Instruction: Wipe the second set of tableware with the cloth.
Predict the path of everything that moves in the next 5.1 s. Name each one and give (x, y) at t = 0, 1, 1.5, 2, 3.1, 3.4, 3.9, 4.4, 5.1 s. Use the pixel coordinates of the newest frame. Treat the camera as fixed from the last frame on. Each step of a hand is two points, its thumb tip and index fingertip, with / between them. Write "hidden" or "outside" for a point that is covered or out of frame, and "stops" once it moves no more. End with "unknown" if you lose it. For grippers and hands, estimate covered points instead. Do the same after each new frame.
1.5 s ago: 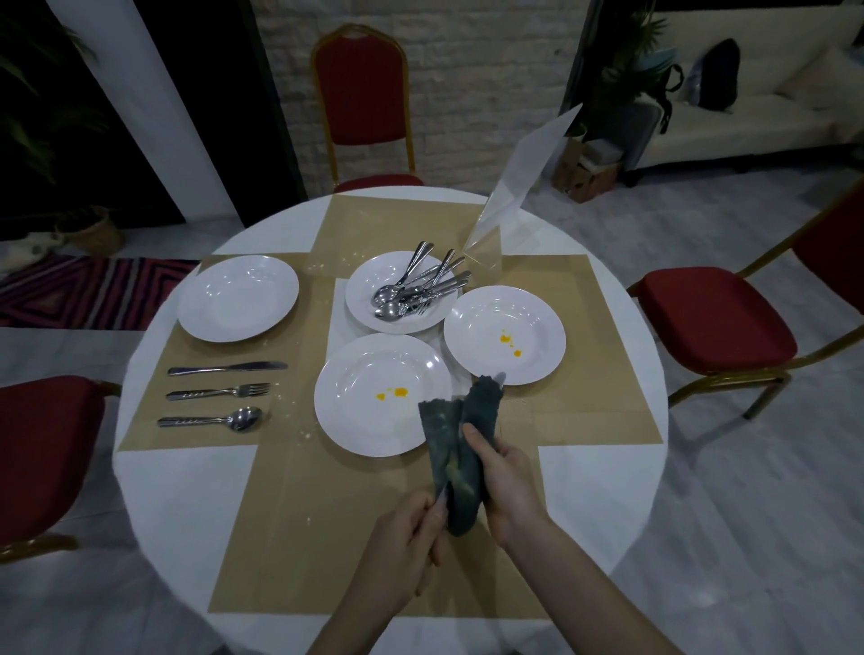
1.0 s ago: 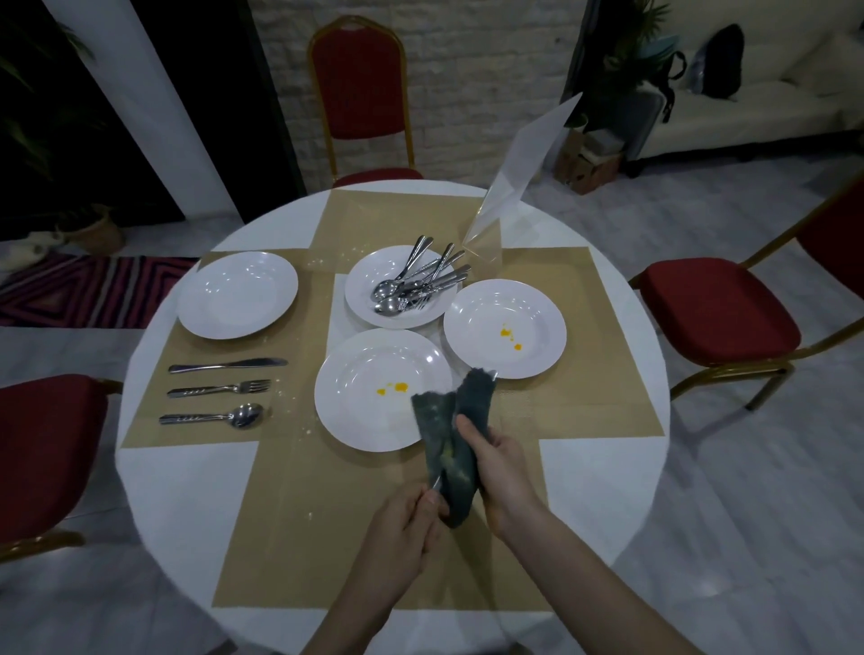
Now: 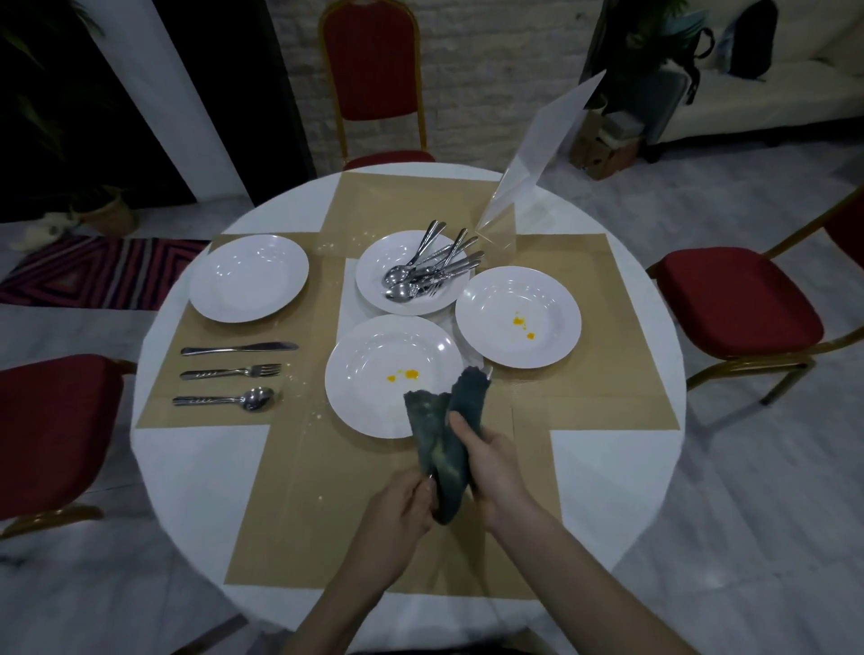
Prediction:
dark green cloth: (447, 435) (545, 470) (544, 501) (528, 494) (457, 313) (465, 320) (475, 327) (479, 333) (463, 402)
silver table knife: (437, 466) (449, 486) (436, 497) (444, 493) stops
silver fork: hidden hidden hidden hidden hidden hidden (461, 238) (396, 230) (430, 432)
left hand: (431, 477)/(435, 505) (428, 534)/(434, 559) (434, 547)/(436, 567) (436, 543)/(434, 562) (422, 250)/(420, 258) (448, 250)/(448, 252) (448, 243)/(450, 245) (403, 219)/(415, 239) (426, 432)/(445, 418)
right hand: (448, 414)/(441, 423) (555, 442)/(545, 448) (549, 472)/(540, 475) (531, 463)/(522, 468) (463, 305)/(462, 298) (470, 319)/(471, 306) (478, 325)/(478, 314) (494, 311)/(481, 314) (466, 392)/(434, 413)

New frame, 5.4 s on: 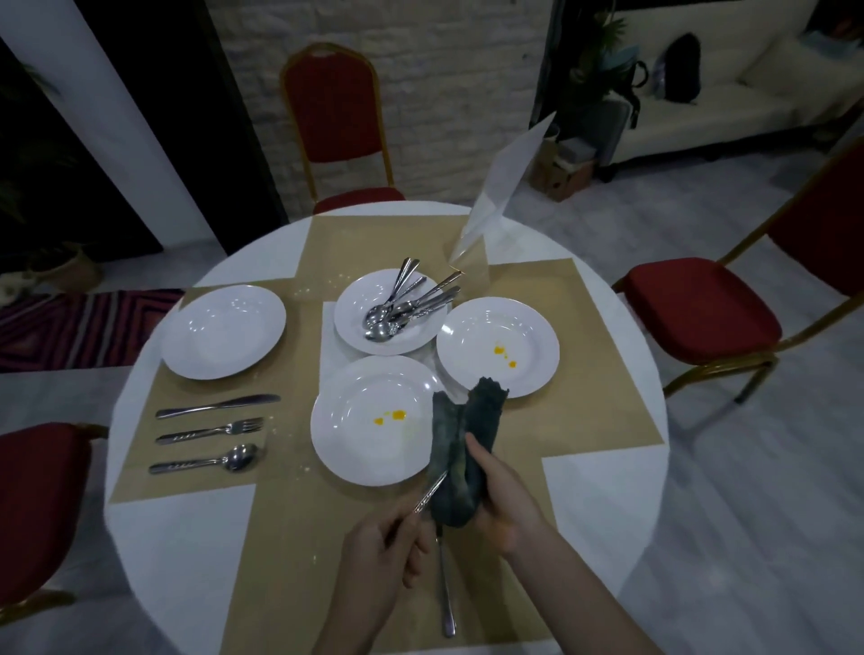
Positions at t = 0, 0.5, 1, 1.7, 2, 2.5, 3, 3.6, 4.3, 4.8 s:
dark green cloth: (463, 448) (485, 443) (512, 428) (525, 431) (459, 457) (461, 469) (495, 467) (494, 455) (470, 476) (463, 485)
silver fork: (435, 489) (454, 510) (446, 501) (466, 491) (462, 495) (456, 502) (478, 468) (486, 488) (468, 487) (452, 482)
left hand: (415, 513)/(431, 534) (431, 545)/(439, 576) (425, 536)/(436, 570) (447, 521)/(453, 555) (449, 499)/(455, 528) (446, 516)/(457, 540) (459, 484)/(469, 500) (473, 511)/(483, 535) (464, 508)/(470, 538) (441, 459)/(450, 468)
right hand: (455, 438)/(438, 441) (483, 430)/(469, 439) (518, 406)/(511, 417) (535, 410)/(521, 418) (468, 435)/(448, 445) (459, 443)/(448, 458) (505, 428)/(486, 443) (499, 424)/(488, 442) (468, 456)/(454, 472) (450, 465)/(439, 472)

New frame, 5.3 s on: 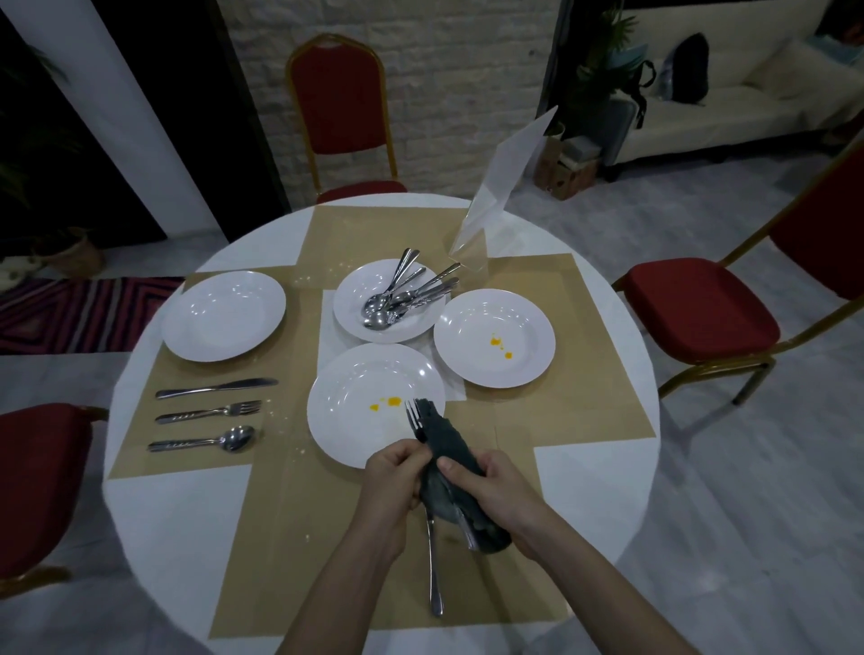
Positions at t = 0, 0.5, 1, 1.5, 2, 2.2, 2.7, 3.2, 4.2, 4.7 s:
dark green cloth: (454, 473) (457, 489) (457, 488) (498, 494) (491, 461) (483, 471) (484, 462) (516, 479) (484, 468) (469, 491)
silver fork: (440, 473) (425, 442) (421, 437) (388, 472) (473, 469) (467, 468) (468, 490) (450, 490) (466, 482) (454, 500)
left hand: (436, 446)/(436, 461) (431, 436)/(429, 461) (428, 428)/(429, 453) (383, 443)/(393, 461) (465, 495)/(464, 525) (452, 495)/(457, 526) (459, 506)/(466, 536) (444, 530)/(455, 558) (427, 472)/(433, 497) (448, 450)/(454, 472)
right hand: (438, 458)/(434, 477) (447, 477)/(452, 501) (443, 474)/(446, 496) (489, 469)/(480, 487) (480, 442)/(475, 447) (491, 435)/(466, 450) (486, 439)/(479, 449) (523, 449)/(507, 463) (473, 448)/(463, 462) (456, 480)/(450, 497)

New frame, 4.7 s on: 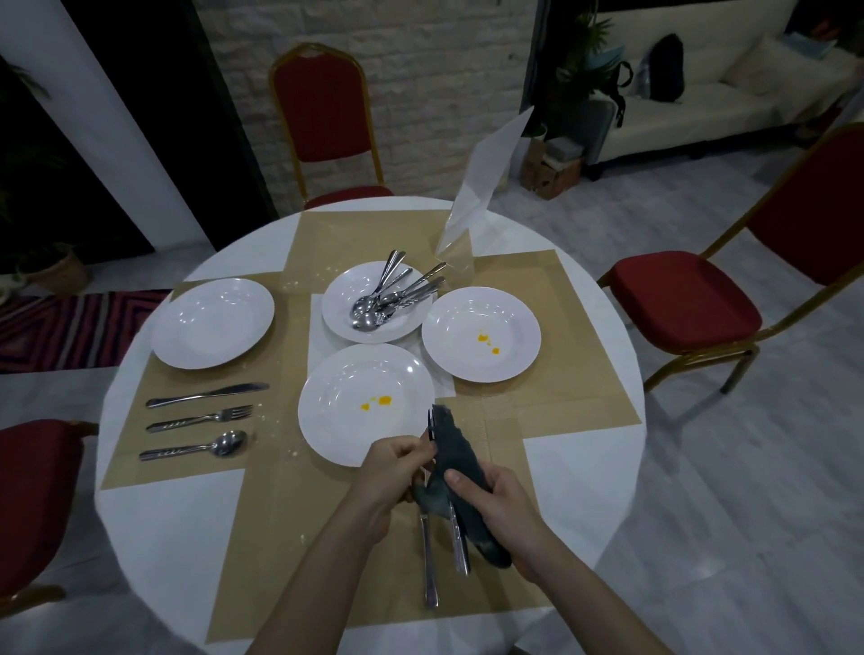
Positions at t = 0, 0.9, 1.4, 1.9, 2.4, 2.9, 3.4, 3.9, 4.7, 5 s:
dark green cloth: (458, 479) (528, 513) (529, 513) (488, 469) (409, 375) (424, 356) (422, 358) (426, 369) (479, 422) (455, 453)
silver fork: (447, 493) (460, 512) (463, 526) (474, 532) stops
silver spoon: hidden hidden hidden hidden hidden hidden hidden (363, 297) (451, 447) (447, 455)
left hand: (436, 442)/(443, 463) (453, 468)/(453, 486) (457, 479)/(453, 497) (409, 449)/(403, 471) (349, 383)/(346, 397) (384, 303)/(388, 301) (396, 298)/(404, 298) (353, 278)/(356, 302) (436, 462)/(446, 488) (437, 468)/(451, 478)
right hand: (444, 469)/(440, 487) (523, 490)/(508, 503) (530, 493)/(522, 491) (489, 441)/(478, 449) (407, 368)/(401, 362) (428, 344)/(421, 340) (427, 348)/(419, 346) (430, 352)/(428, 354) (469, 406)/(469, 407) (471, 426)/(445, 439)

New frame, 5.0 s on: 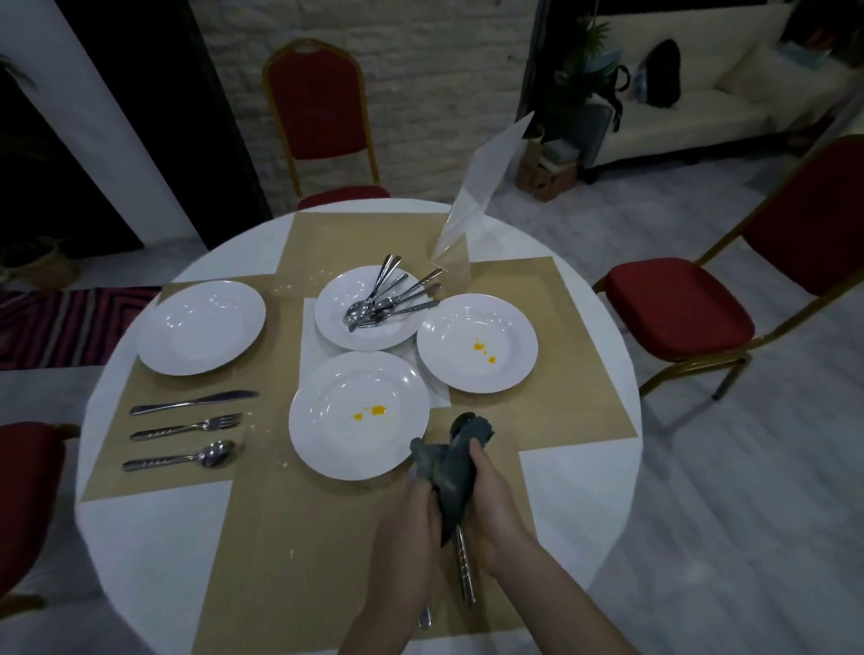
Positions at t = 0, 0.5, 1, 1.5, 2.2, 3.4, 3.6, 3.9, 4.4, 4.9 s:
dark green cloth: (451, 470) (450, 450) (464, 440) (469, 444) (425, 455) (431, 453) (424, 446) (443, 466) (422, 462) (416, 494)
silver spoon: (443, 474) (436, 489) (444, 494) (452, 500) hidden (404, 493) (409, 498) (415, 505) (414, 475) (414, 448)
left hand: (433, 487)/(447, 499) (424, 497)/(429, 524) (435, 500)/(445, 524) (449, 508)/(458, 524) (415, 486)/(424, 502) (408, 496)/(418, 527) (401, 495)/(409, 522) (415, 519)/(422, 550) (404, 496)/(417, 518) (401, 504)/(413, 532)
right hand: (467, 442)/(440, 454) (444, 438)/(435, 448) (466, 426)/(463, 432) (471, 430)/(469, 440) (422, 431)/(412, 444) (428, 421)/(424, 435) (419, 423)/(417, 445) (434, 438)/(434, 447) (410, 442)/(404, 450) (408, 473)/(398, 483)

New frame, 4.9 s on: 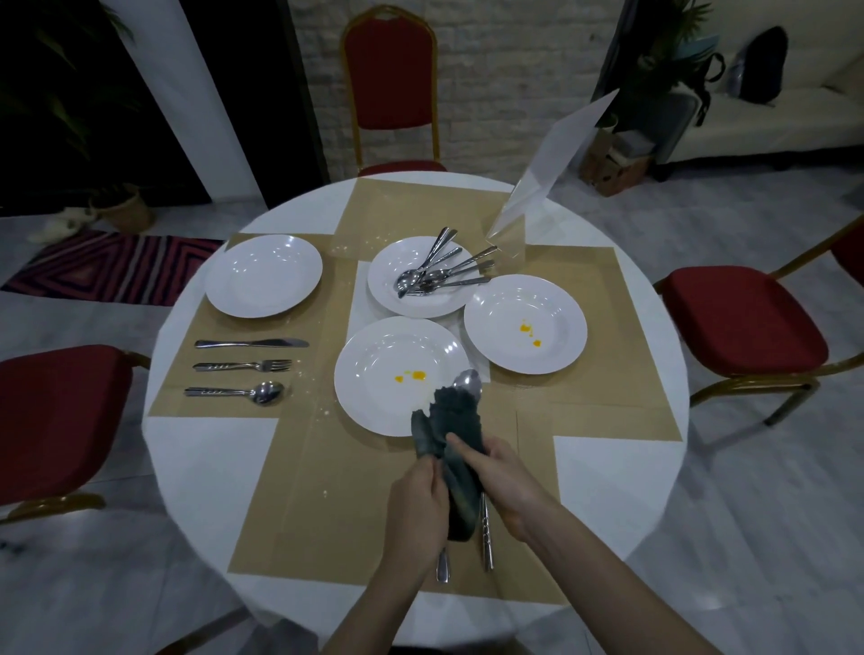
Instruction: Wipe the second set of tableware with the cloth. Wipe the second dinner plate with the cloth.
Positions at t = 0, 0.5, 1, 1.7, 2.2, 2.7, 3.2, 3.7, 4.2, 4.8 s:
dark green cloth: (452, 454) (446, 461) (465, 432) (443, 453) (566, 498) (580, 517) (578, 490) (484, 435) (435, 377) (414, 380)
silver spoon: (459, 405) (452, 399) (441, 447) (458, 390) (489, 491) (526, 495) (517, 495) stops
white dinner plate with yellow stains: (402, 375) (402, 375) (402, 375) (402, 375) (402, 375) (402, 375) (402, 375) (402, 375) (395, 372) (387, 385)
left hand: (436, 460)/(446, 487) (431, 467)/(440, 490) (424, 460)/(434, 487) (414, 471)/(417, 498) (486, 540)/(496, 557) (524, 537)/(532, 556) (510, 540)/(508, 558) (372, 453)/(376, 466) (360, 404)/(365, 392) (340, 400)/(348, 384)
right hand: (446, 432)/(435, 441) (441, 443)/(434, 459) (457, 419)/(449, 420) (435, 428)/(430, 431) (581, 469)/(564, 477) (595, 500)/(574, 497) (593, 473)/(585, 464) (492, 418)/(489, 416) (439, 379)/(441, 366) (428, 398)/(421, 376)

